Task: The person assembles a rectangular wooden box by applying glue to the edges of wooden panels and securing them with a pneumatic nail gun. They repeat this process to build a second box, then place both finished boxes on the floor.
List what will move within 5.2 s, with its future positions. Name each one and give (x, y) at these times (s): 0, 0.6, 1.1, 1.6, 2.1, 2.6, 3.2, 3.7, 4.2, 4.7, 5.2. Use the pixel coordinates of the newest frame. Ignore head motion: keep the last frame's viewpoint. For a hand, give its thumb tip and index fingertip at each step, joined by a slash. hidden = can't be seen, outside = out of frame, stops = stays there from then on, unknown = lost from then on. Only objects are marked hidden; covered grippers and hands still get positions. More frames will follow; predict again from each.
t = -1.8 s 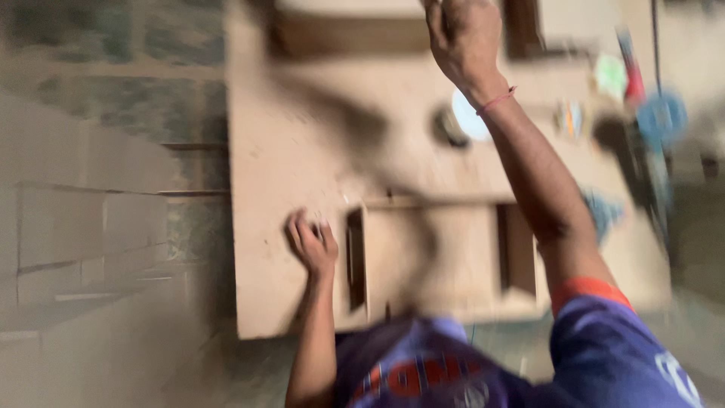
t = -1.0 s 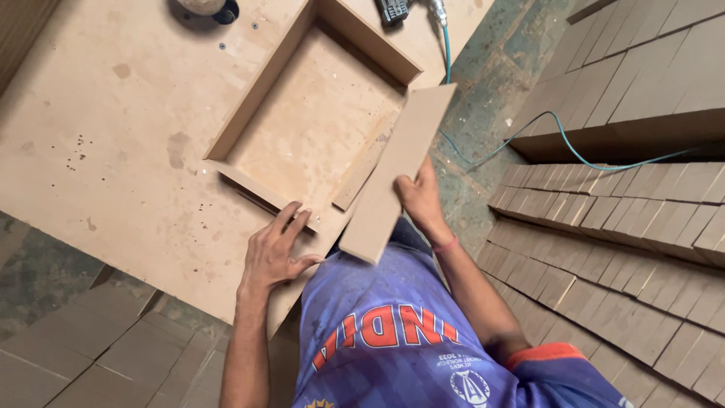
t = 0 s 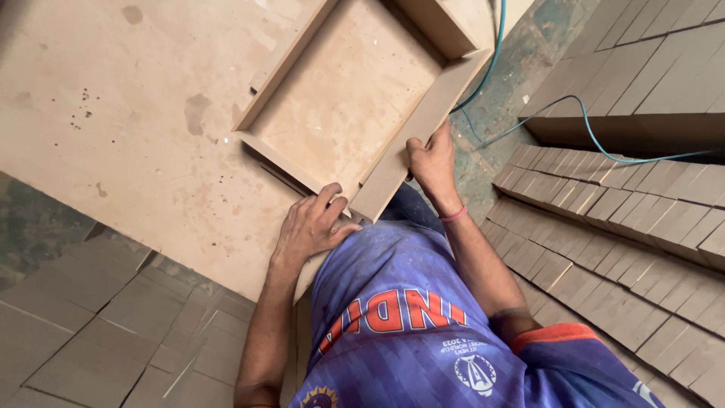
long MDF side panel: (419, 136) (420, 127) (419, 130) (422, 123) (418, 123) (414, 127) (416, 123) (390, 144) (391, 144) (387, 151) (387, 151)
left hand: (358, 229)/(342, 202) (350, 224)/(338, 207) (342, 214)/(339, 205) (343, 215)/(339, 204) (337, 209)/(336, 207) (338, 212)/(338, 205) (450, 125)/(434, 78) (476, 63)/(451, 18) (477, 56)/(452, 14) (469, 64)/(454, 17) (463, 69)/(450, 18)
right hand: (415, 138)/(428, 111) (405, 141)/(424, 127) (399, 154)/(440, 113) (379, 194)/(369, 190) (373, 192)/(374, 188) (376, 195)/(370, 188) (490, 62)/(484, 45) (473, 61)/(461, 57) (468, 58)/(459, 55) (469, 59)/(460, 56) outside

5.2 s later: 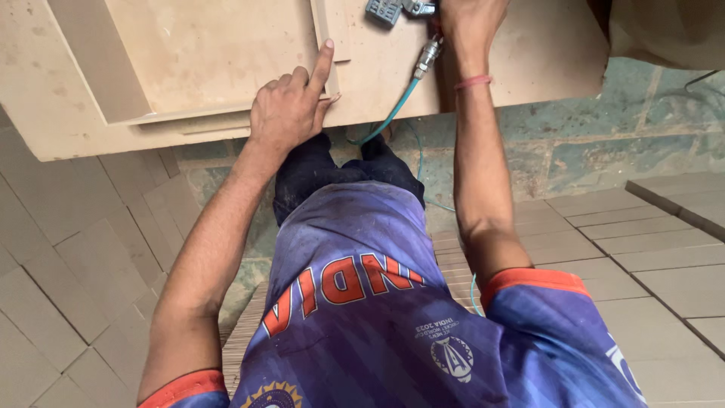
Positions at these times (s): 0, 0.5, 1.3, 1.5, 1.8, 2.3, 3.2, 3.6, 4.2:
grey and red pneumatic nail gun: (419, 5) (413, 105) (397, 109) (398, 112) (398, 113) (400, 115) (384, 143) stops
left hand: (332, 104)/(327, 42) (330, 106)/(327, 44) (335, 103)/(325, 42) (337, 100)/(326, 44) (335, 96)/(326, 44) (325, 82)/(328, 43) (351, 135)/(349, 133) (354, 124)/(347, 125) (350, 128)/(342, 134)
right hand: outside (417, 111)/(414, 105) (402, 126)/(396, 114) (403, 130)/(400, 116) (405, 132)/(400, 119) (405, 140)/(399, 124) (393, 194)/(372, 140) (389, 181)/(373, 133) (385, 187)/(372, 144)

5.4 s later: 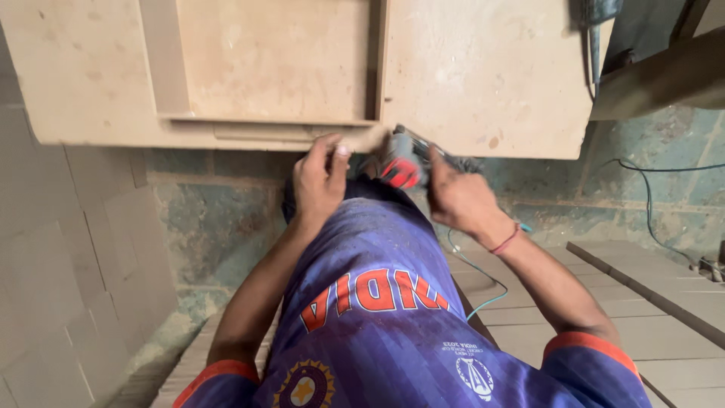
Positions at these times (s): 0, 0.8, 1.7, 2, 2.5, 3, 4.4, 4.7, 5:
grey and red pneumatic nail gun: (421, 162) (441, 20) (430, 35) (428, 38) (430, 38) (436, 43) outside stops
left hand: (342, 147)/(338, 137) outside outside outside outside outside (437, 80)/(419, 78) stops
right hand: (434, 207)/(436, 142) (453, 13)/(451, 24) (436, 48)/(433, 36) (434, 51)/(431, 39) (438, 52)/(433, 39) (441, 60)/(437, 46) outside outside outside

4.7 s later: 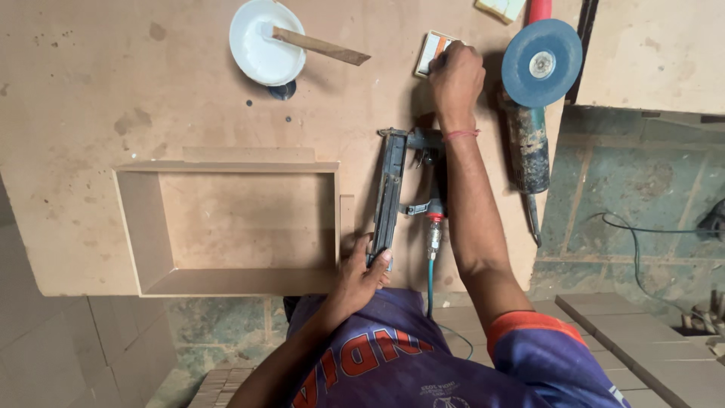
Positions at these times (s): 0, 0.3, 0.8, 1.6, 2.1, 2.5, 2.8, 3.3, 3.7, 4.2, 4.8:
orange strip of brad nails: (439, 48) (439, 48) (437, 55) (443, 54) (442, 53) (442, 53) (443, 51) (402, 135) (392, 150) stops
right hand: (438, 59)/(448, 55) (438, 61)/(448, 47) (427, 72)/(445, 40) (426, 81)/(448, 40) (429, 82)/(447, 35) (430, 81)/(450, 35) (433, 67)/(451, 36) (410, 118)/(415, 109) (396, 129)/(401, 127) (405, 150)/(410, 131) (404, 150)/(413, 133)

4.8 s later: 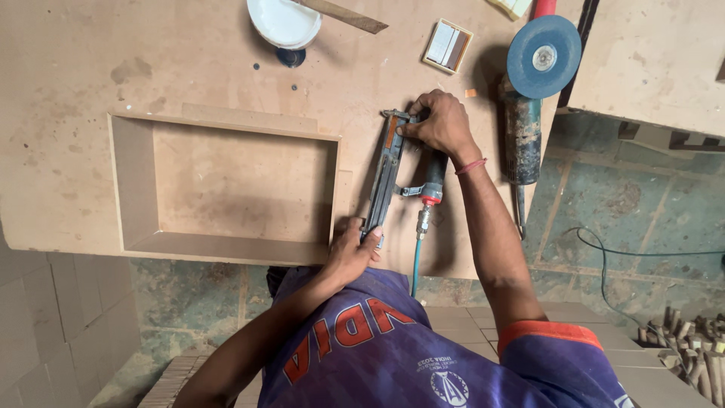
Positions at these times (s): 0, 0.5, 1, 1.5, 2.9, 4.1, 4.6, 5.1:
grey and red pneumatic nail gun: (412, 155) (412, 156) (412, 156) (411, 156) (414, 152) (383, 172) (384, 175) (384, 184)
left hand: (381, 230)/(371, 227) (380, 229)/(370, 223) (379, 226)/(366, 217) (379, 222)/(365, 213) (390, 185)/(378, 179) (343, 150)/(329, 125) (343, 152)/(331, 128) (343, 154)/(318, 127)
right hand: (405, 132)/(416, 117) (398, 139)/(415, 117) (403, 141)/(415, 117) (401, 137)/(416, 118) (420, 128)/(416, 117) (387, 183)/(383, 173) (386, 190)/(384, 179) (386, 199)/(384, 185)

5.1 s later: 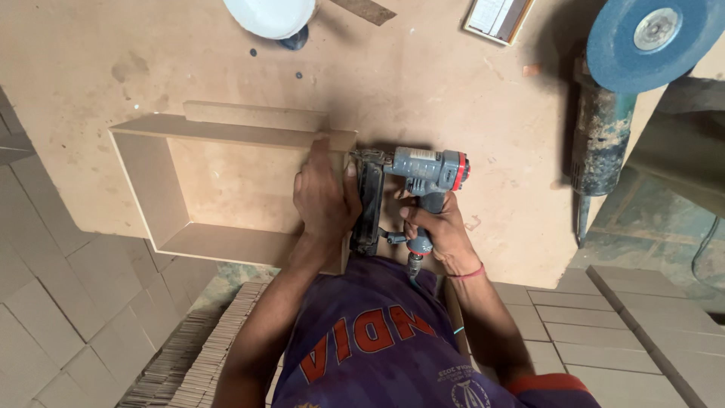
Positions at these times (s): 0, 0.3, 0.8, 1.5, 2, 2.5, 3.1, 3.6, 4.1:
grey and red pneumatic nail gun: (402, 195) (403, 194) (434, 139) (412, 88) (411, 83) (413, 91) (415, 89) (392, 132) (403, 175)
left hand: (351, 166)/(321, 135) (351, 165)/(311, 137) (352, 179)/(318, 142) (355, 185)/(331, 152) (354, 184)/(330, 150) (353, 182)/(330, 150) (352, 181)/(329, 148) (300, 196)/(266, 159) (161, 151)/(130, 114)
right hand: (404, 213)/(402, 197) (403, 213)/(402, 197) (441, 164)/(434, 150) (425, 89)/(438, 89) (422, 87)/(432, 87) (429, 94)/(430, 88) (434, 96)/(434, 92) (393, 155)/(398, 135) (390, 194)/(402, 183)

